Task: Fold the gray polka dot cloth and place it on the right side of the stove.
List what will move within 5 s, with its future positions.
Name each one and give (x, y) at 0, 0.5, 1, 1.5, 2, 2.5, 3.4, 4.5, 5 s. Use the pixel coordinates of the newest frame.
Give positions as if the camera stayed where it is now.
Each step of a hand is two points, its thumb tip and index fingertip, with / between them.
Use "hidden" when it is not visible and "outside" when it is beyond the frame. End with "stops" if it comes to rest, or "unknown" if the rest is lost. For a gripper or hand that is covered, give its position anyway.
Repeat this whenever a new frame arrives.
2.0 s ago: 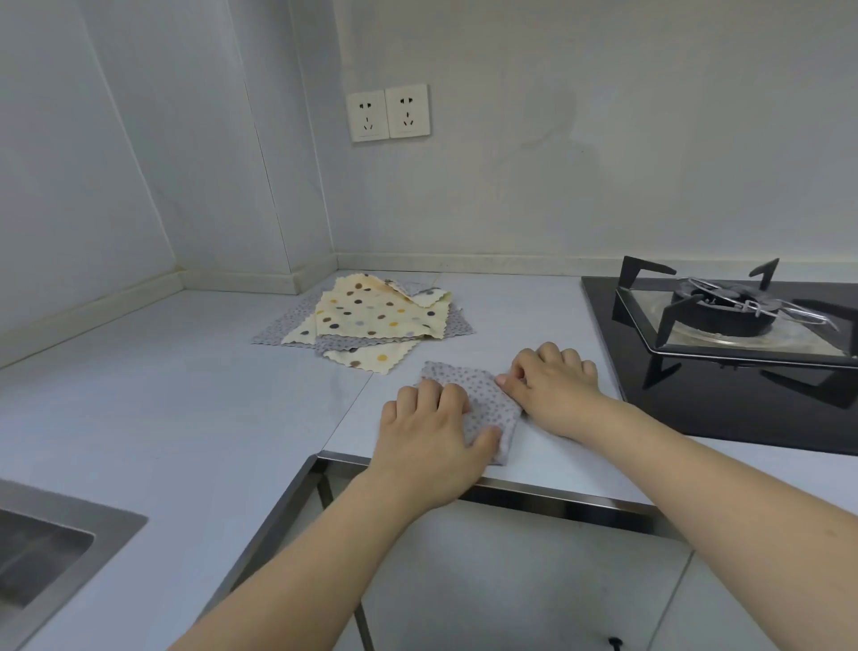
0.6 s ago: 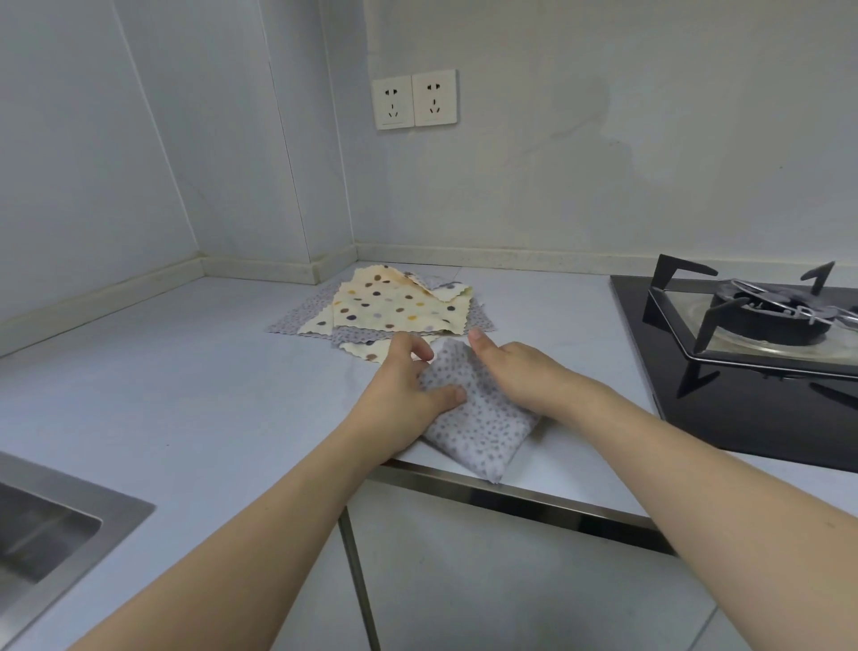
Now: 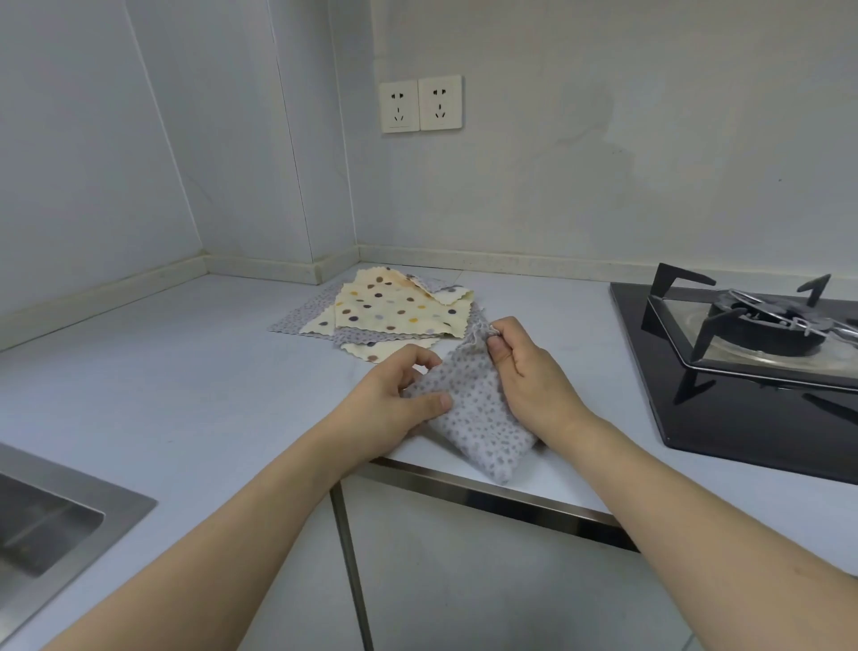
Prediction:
gray polka dot cloth: (476, 408) (484, 403) (470, 395) (485, 370) (493, 382) (517, 396) (598, 258) outside outside
left hand: (451, 397)/(443, 376) (461, 387)/(442, 415) (434, 370)/(406, 353) (459, 369)/(444, 374) (473, 400)/(443, 386) (494, 368)/(484, 373) (572, 205)/(580, 219) outside outside
right hand: (487, 334)/(483, 344) (501, 326)/(495, 329) (497, 336)/(500, 348) (533, 322)/(527, 338) (525, 326)/(523, 345) (548, 381)/(542, 352) (681, 203)/(655, 224) outside outside

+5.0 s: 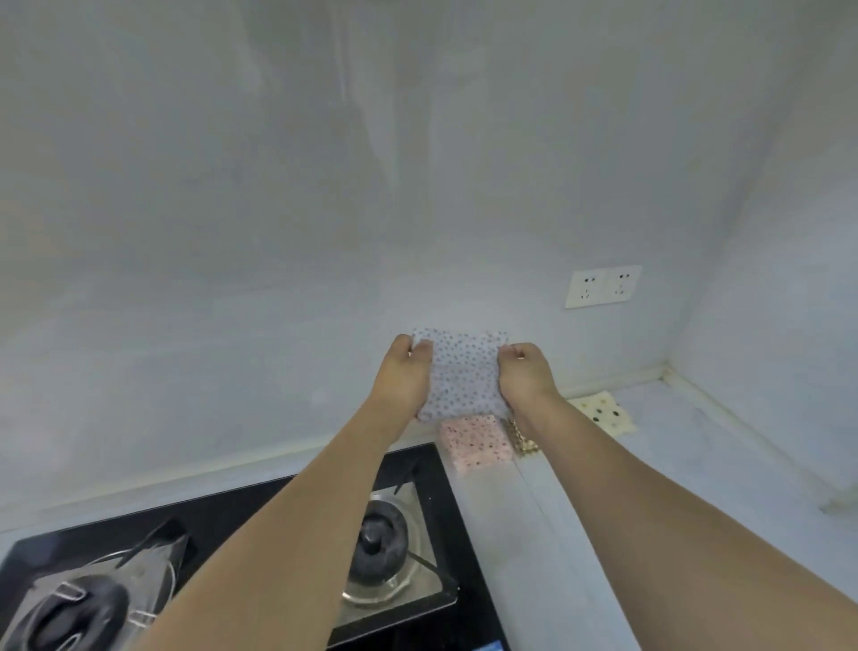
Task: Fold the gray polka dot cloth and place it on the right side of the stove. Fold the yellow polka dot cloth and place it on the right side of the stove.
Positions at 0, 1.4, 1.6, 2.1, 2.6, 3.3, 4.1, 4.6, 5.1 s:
gray polka dot cloth: (463, 375) (654, 398) (653, 398) (653, 398) (653, 398) hidden hidden hidden hidden
left hand: (424, 339)/(426, 352) (645, 385)/(635, 378) (637, 381)/(630, 365) (552, 389)/(546, 369) (373, 426)/(368, 398) outside outside outside outside
right hand: (507, 347)/(497, 351) (689, 402)/(688, 395) (683, 395)/(681, 382) (604, 410)/(601, 386) (439, 432)/(438, 403) outside outside outside outside

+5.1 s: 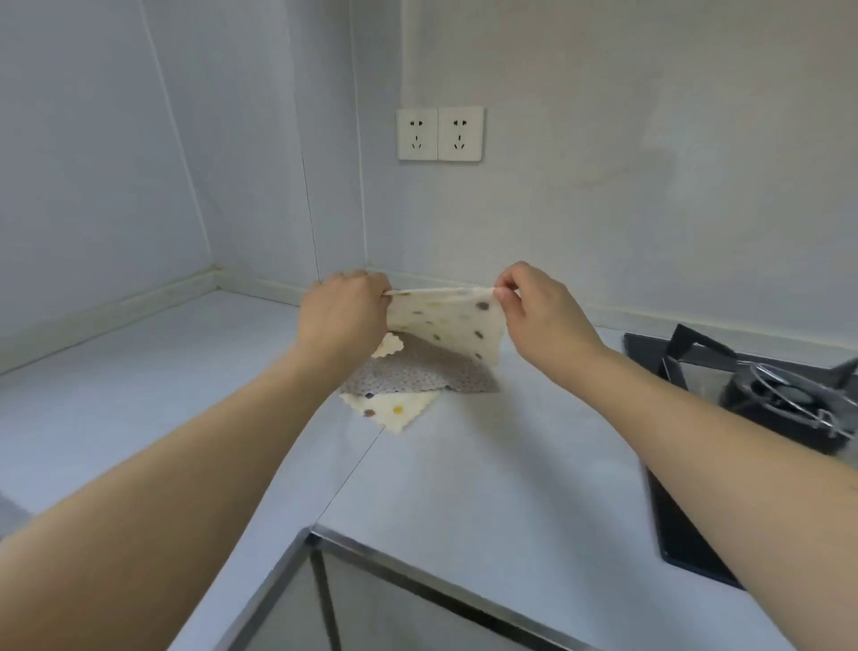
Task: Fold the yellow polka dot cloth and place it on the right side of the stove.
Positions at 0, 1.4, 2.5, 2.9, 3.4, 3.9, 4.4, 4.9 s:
yellow polka dot cloth: (440, 317) (469, 488) (473, 498) (486, 498) (502, 488) (457, 478) (461, 481) (465, 482)
left hand: (381, 289)/(377, 302) (370, 504)/(393, 498) (399, 501)/(391, 501) (407, 499)/(399, 495) (393, 455)/(398, 461) (345, 450)/(357, 445) (343, 467)/(378, 466) (348, 486)/(397, 481)
right hand: (502, 284)/(498, 293) (560, 507)/(551, 519) (545, 517)/(543, 530) (570, 511)/(571, 506) (638, 451)/(632, 460) (538, 425)/(546, 423) (455, 464)/(469, 428) (457, 463)/(469, 425)

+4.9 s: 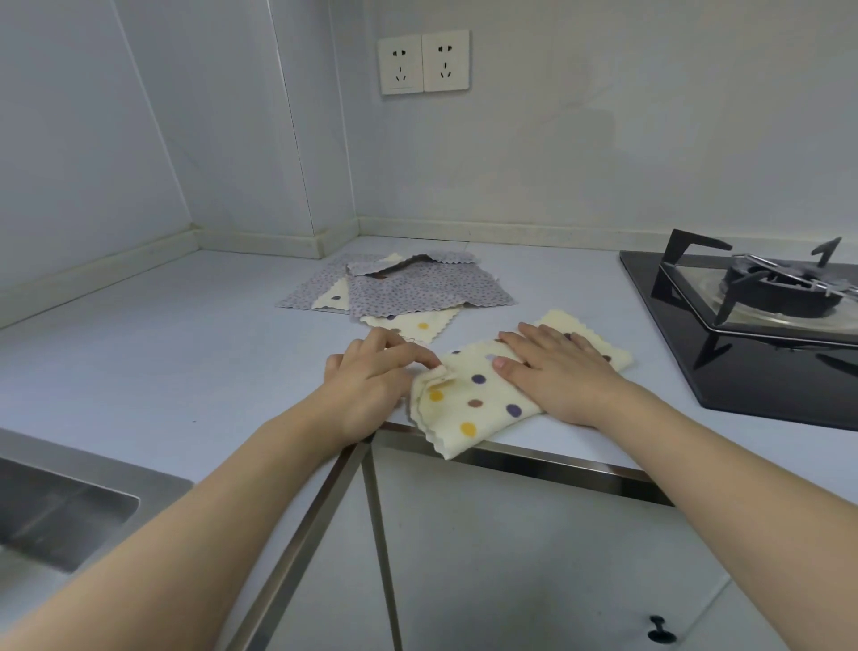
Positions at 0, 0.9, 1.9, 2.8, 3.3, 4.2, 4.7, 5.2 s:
yellow polka dot cloth: (499, 384) (495, 381) (507, 372) (509, 366) (506, 367) (456, 370) (464, 375) (460, 377)
left hand: (402, 375)/(448, 368) (401, 350)/(387, 380) (495, 373)/(457, 340) (472, 333)/(464, 314) (495, 376)/(461, 336) (428, 340)/(420, 358) (423, 349)/(398, 374) (423, 336)/(397, 361)
right hand: (497, 357)/(498, 329) (504, 352)/(503, 329) (549, 339)/(545, 314) (579, 321)/(602, 333) (582, 315)/(601, 331) (476, 386)/(474, 375) (518, 353)/(507, 355) (508, 360)/(489, 341)

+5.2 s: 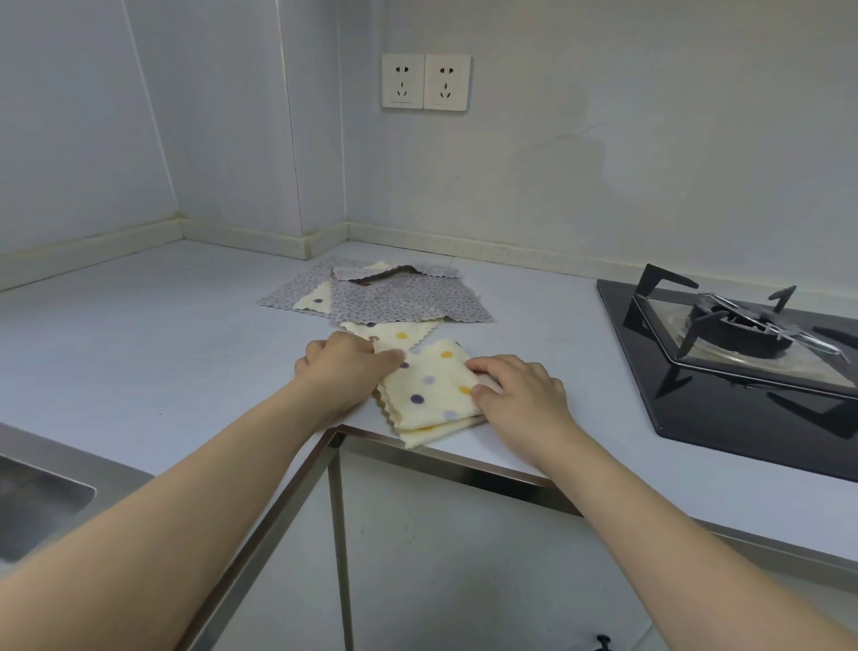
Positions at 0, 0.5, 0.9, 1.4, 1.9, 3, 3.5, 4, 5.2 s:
yellow polka dot cloth: (433, 389) (430, 391) (446, 391) (456, 389) (461, 396) (430, 395) (435, 345) (431, 343) outside
left hand: (400, 346)/(373, 368) (396, 369)/(383, 366) (414, 347)/(428, 328) (446, 373)/(434, 341) (459, 372)/(458, 344) (403, 373)/(386, 353) (406, 314)/(418, 321) (408, 303)/(416, 322) outside
right hand: (481, 376)/(463, 356) (476, 364)/(466, 354) (481, 398)/(479, 398) (503, 404)/(480, 394) (516, 409)/(484, 400) (448, 350)/(463, 359) (464, 314)/(481, 284) (469, 306)/(458, 331) outside

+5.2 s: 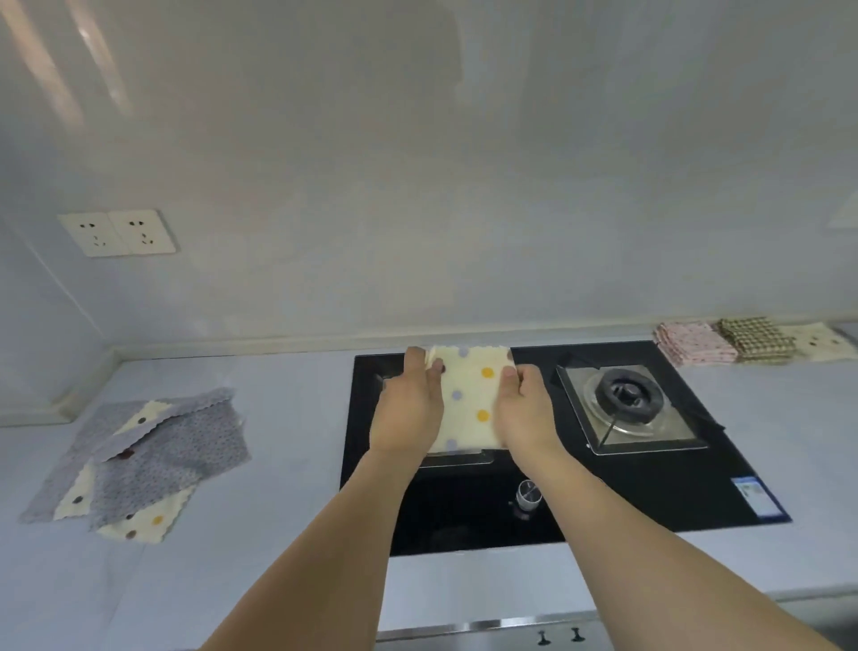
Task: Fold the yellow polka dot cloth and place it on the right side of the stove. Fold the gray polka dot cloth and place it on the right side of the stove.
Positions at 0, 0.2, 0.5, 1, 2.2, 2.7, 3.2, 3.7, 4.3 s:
yellow polka dot cloth: (468, 397) (521, 369) (617, 344) (735, 331) (807, 342) (807, 346) (802, 340) stops
left hand: (433, 363)/(428, 366) (495, 328)/(491, 337) (606, 300)/(599, 306) (740, 281)/(730, 292) (794, 313)/(799, 320) (796, 316)/(793, 317) (820, 297)/(812, 288) (710, 315)/(698, 301) (540, 344)/(527, 327)
right hand: (513, 362)/(506, 373) (569, 337)/(560, 346) (673, 315)/(661, 326) (794, 300)/(781, 305) outside/(857, 324) outside/(857, 327) outside (767, 330)/(757, 314) (595, 338)/(583, 318)

